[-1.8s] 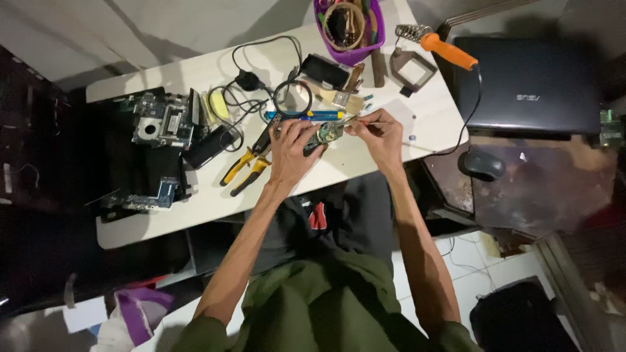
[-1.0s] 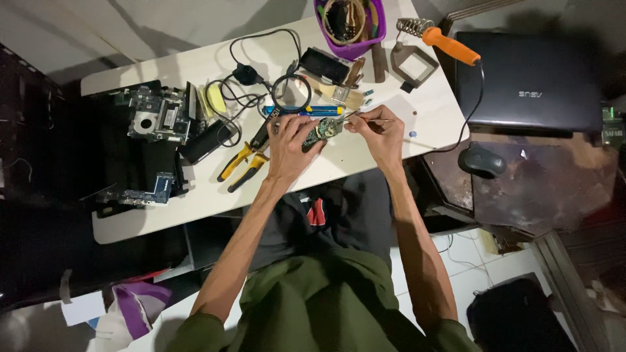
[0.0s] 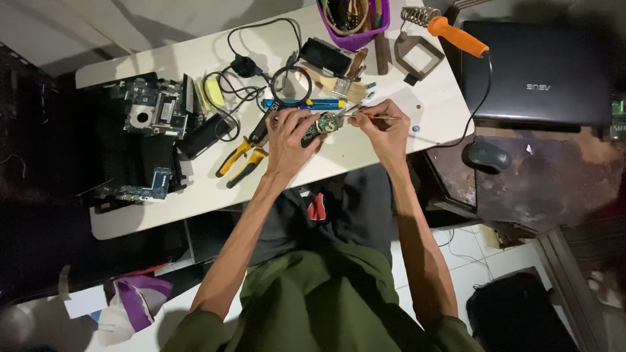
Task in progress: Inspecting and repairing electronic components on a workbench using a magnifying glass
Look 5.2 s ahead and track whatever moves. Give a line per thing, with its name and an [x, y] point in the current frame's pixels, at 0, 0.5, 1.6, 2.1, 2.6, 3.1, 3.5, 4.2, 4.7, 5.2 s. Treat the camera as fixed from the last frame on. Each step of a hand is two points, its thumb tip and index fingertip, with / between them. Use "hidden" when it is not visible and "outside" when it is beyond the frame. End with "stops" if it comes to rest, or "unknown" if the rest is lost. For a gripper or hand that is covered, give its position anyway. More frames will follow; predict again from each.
small red precision screwdriver: [372, 116] [371, 115] [372, 114] [369, 115] [368, 117] [363, 123] [359, 123] [356, 129] [357, 129] [363, 123]
right hand: [355, 114]/[362, 113] [352, 115]/[359, 111] [357, 110]/[364, 110] [353, 113]/[360, 112] [351, 115]/[359, 114] [350, 118]/[359, 115] [351, 120]/[359, 119] [347, 122]/[355, 127] [342, 122]/[350, 124] [353, 120]/[362, 120]

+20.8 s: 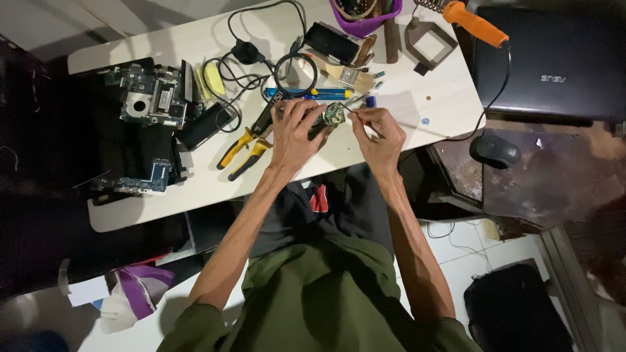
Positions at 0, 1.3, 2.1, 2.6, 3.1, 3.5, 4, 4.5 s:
black-handled magnifying glass: [285, 89] [285, 89] [285, 89] [285, 89] [285, 89] [285, 89] [286, 87] [350, 66]
small red precision screwdriver: [365, 122] [360, 124] [362, 122] [361, 123] [379, 116] [354, 122] [350, 110] [350, 110]
left hand: [333, 125]/[326, 107] [331, 125]/[326, 108] [328, 125]/[324, 107] [330, 124]/[325, 107] [332, 125]/[325, 107] [332, 129]/[324, 110] [325, 127]/[317, 117] [333, 128]/[321, 113]
right hand: [352, 114]/[358, 114] [355, 114]/[362, 117] [358, 112]/[365, 117] [354, 115]/[362, 118] [379, 106]/[379, 103] [353, 105]/[361, 93] [261, 123]/[253, 115] [389, 52]/[400, 49]

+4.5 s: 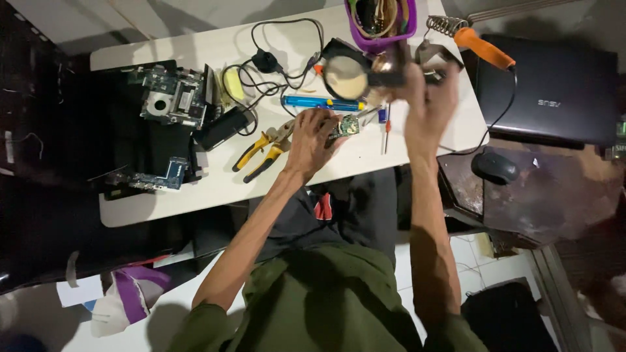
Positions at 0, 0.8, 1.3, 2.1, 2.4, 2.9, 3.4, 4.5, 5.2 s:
black-handled magnifying glass: [372, 78] [398, 139] stops
left hand: [349, 136]/[338, 121] [335, 137]/[342, 117] stops
right hand: [413, 67]/[422, 65] [454, 125]/[450, 132] [456, 125]/[455, 131] [457, 128]/[453, 134] stops

